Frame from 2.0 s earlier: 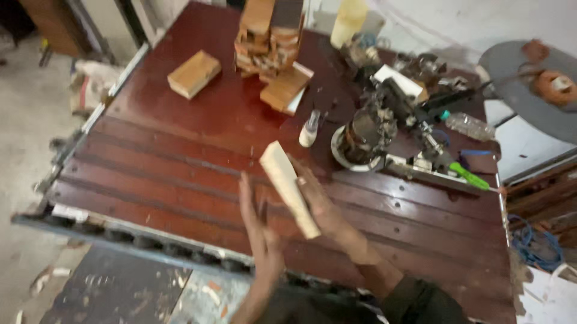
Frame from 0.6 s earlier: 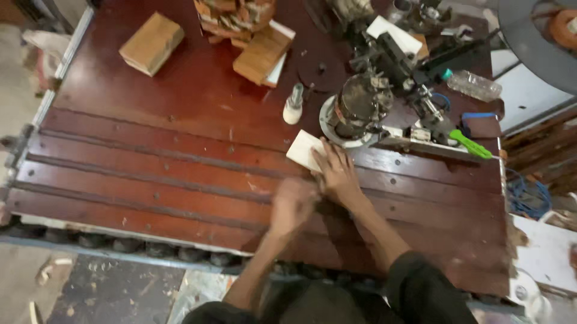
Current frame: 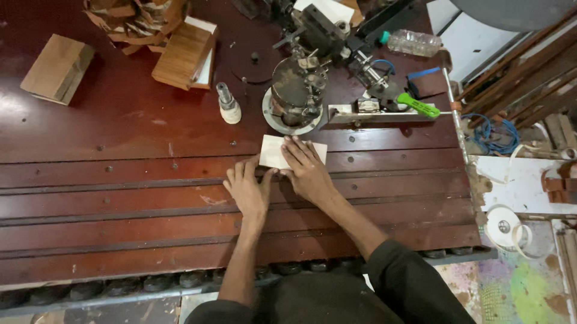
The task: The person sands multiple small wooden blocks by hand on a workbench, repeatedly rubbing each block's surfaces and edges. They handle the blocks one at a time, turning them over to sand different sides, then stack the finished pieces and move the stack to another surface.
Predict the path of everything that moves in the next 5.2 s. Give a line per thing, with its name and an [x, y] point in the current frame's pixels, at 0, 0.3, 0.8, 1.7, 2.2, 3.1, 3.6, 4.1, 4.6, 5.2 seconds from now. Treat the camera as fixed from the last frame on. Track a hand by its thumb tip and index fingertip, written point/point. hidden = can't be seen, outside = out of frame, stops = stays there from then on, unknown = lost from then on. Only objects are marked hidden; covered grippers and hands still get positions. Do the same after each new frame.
white-faced wooden block: [292, 154] [310, 155] [250, 140] [227, 155] [202, 128] [257, 213] [298, 205] [287, 208] [276, 210] [251, 210]
left hand: [277, 171]/[262, 158] [287, 170]/[273, 158] [221, 129]/[213, 115] [228, 174]/[197, 155] [216, 164]/[214, 120] [263, 185]/[267, 152] [224, 191]/[251, 150] [349, 210]/[318, 135] [303, 188]/[284, 144] [341, 210]/[321, 151]
right hand: [282, 172]/[283, 147] [300, 170]/[300, 150] [239, 158]/[237, 140] [254, 162]/[234, 163] [314, 205]/[304, 182] [282, 217]/[275, 205] [295, 213]/[294, 209] [288, 218]/[283, 208] [293, 219]/[289, 206] [286, 222]/[287, 210]

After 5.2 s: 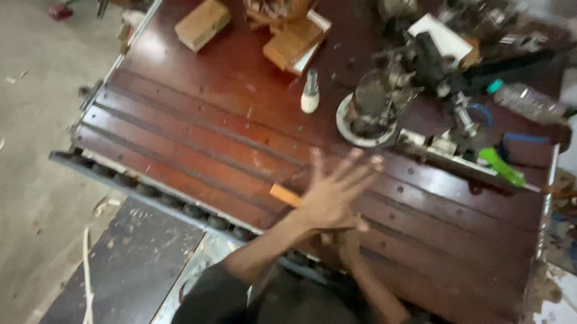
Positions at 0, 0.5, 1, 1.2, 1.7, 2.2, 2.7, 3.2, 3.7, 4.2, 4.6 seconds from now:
white-faced wooden block: [290, 197] [333, 218] [307, 208] [296, 204] [315, 215] [308, 208] [301, 201] [279, 196] [287, 195] [319, 201] [304, 205]
left hand: [372, 231]/[378, 169] [365, 190]/[360, 148] [355, 246]/[363, 185] [316, 174]/[310, 130] [359, 219]/[355, 164] [373, 208]/[365, 160] [389, 230]/[398, 162] [356, 206]/[342, 155] [367, 217]/[366, 170] [393, 244]/[388, 200] [335, 190]/[323, 146]
right hand: [315, 223]/[321, 213] [322, 224]/[327, 215] [319, 223]/[326, 212] [307, 215]/[316, 204] [316, 221]/[323, 211] [314, 225]/[322, 212] [309, 220]/[314, 205] [312, 217]/[315, 203] [315, 217]/[318, 203] [318, 218]/[322, 206] [311, 216]/[314, 204]

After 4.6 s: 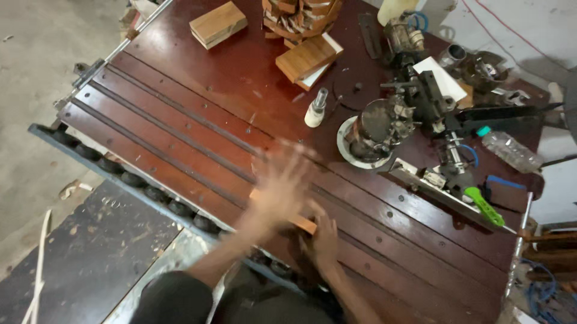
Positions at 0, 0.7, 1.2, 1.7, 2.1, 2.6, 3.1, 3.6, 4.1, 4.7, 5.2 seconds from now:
white-faced wooden block: [293, 219] [297, 218] [299, 218] [315, 231] [278, 207] [320, 226] outside [331, 315] [295, 307] [299, 296] [286, 214]
left hand: [328, 209]/[321, 165] [392, 285]/[412, 169] [343, 208]/[351, 168] [342, 195]/[356, 169] [355, 220]/[351, 182] [320, 227]/[334, 214] outside/[310, 319] outside/[307, 257] [294, 250]/[295, 246] [277, 263]/[278, 274] [355, 264]/[374, 217]
right hand: [298, 231]/[303, 220] [291, 240]/[297, 229] [294, 224]/[301, 217] [303, 226]/[314, 220] [298, 220]/[304, 211] [315, 230]/[322, 220] outside [349, 286]/[346, 273] [309, 298]/[315, 252] [328, 300]/[331, 277] [318, 224]/[325, 213]

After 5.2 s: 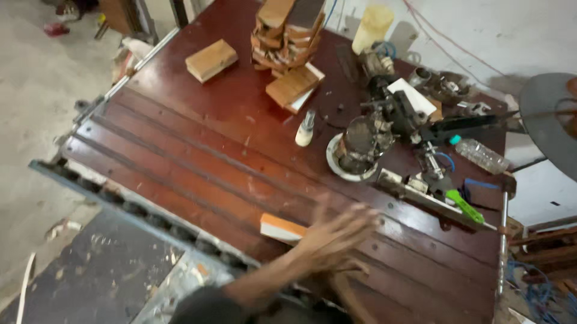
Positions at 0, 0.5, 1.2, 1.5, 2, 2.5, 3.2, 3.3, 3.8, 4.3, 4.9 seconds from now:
white-faced wooden block: [285, 230] [296, 81] [295, 88] stops
tan wood-grain block: [211, 59] [211, 59] [181, 67] [240, 144] [311, 191] [319, 201] [311, 209] [315, 210] [321, 203] [312, 210] [338, 273]
left hand: [355, 272]/[367, 224] [295, 118]/[289, 80] [202, 85]/[187, 59] [242, 171]/[222, 136] [302, 232]/[297, 202] [308, 224]/[308, 197] [315, 297]/[342, 301] [304, 232]/[309, 224] [305, 220]/[311, 184] [305, 223]/[302, 200] [334, 251]/[342, 243]
right hand: [317, 237]/[322, 227] [280, 211]/[285, 200] [272, 203]/[281, 190] [268, 170]/[231, 160] [324, 210]/[334, 194] [317, 224]/[328, 197] [320, 205]/[317, 204] [323, 214]/[329, 200] [300, 275]/[314, 245] [321, 234]/[351, 216] [366, 279]/[330, 252]

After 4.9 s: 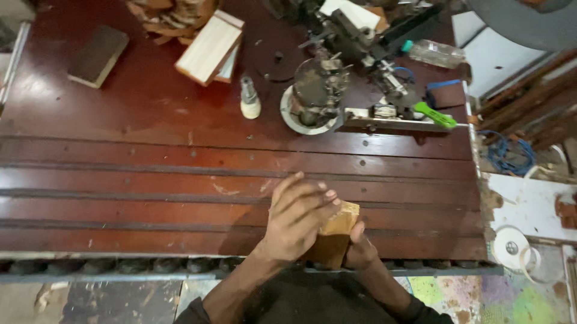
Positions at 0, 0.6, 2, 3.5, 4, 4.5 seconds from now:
tan wood-grain block: [335, 232] [369, 218] [355, 192] [322, 154] [261, 137] [235, 149]
left hand: [324, 222]/[329, 212] [385, 292]/[404, 285] [304, 287]/[305, 275] [294, 165]/[288, 153] [237, 129]/[233, 115] [211, 149]/[209, 139]
right hand: [363, 227]/[321, 213] [419, 222]/[364, 194] [404, 192]/[406, 176] [309, 168]/[310, 149] [248, 153]/[247, 136] [237, 165]/[221, 168]

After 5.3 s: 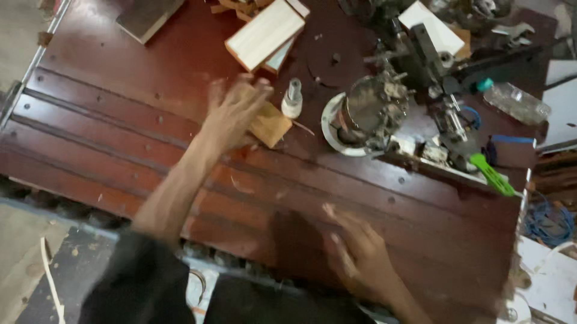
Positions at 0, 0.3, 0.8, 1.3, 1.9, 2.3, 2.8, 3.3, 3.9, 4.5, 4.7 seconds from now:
tan wood-grain block: [260, 117] [295, 172] [283, 207] [321, 218] [303, 218] [289, 219] [296, 211] outside outside outside outside
left hand: [259, 151]/[275, 96] [300, 179]/[281, 148] [299, 218]/[319, 168] [246, 177]/[290, 146] [382, 254]/[384, 179] [328, 203]/[326, 156] [331, 199]/[310, 142] outside/[331, 291] outside/[326, 321] outside/[324, 288] outside
right hand: [330, 238]/[323, 212] [294, 225]/[313, 193] [302, 223]/[303, 210] [320, 230]/[322, 217] [298, 229]/[298, 216] [301, 232]/[308, 218] [294, 222]/[303, 207] [323, 321]/[321, 292] [362, 316]/[355, 282] outside/[322, 292] outside

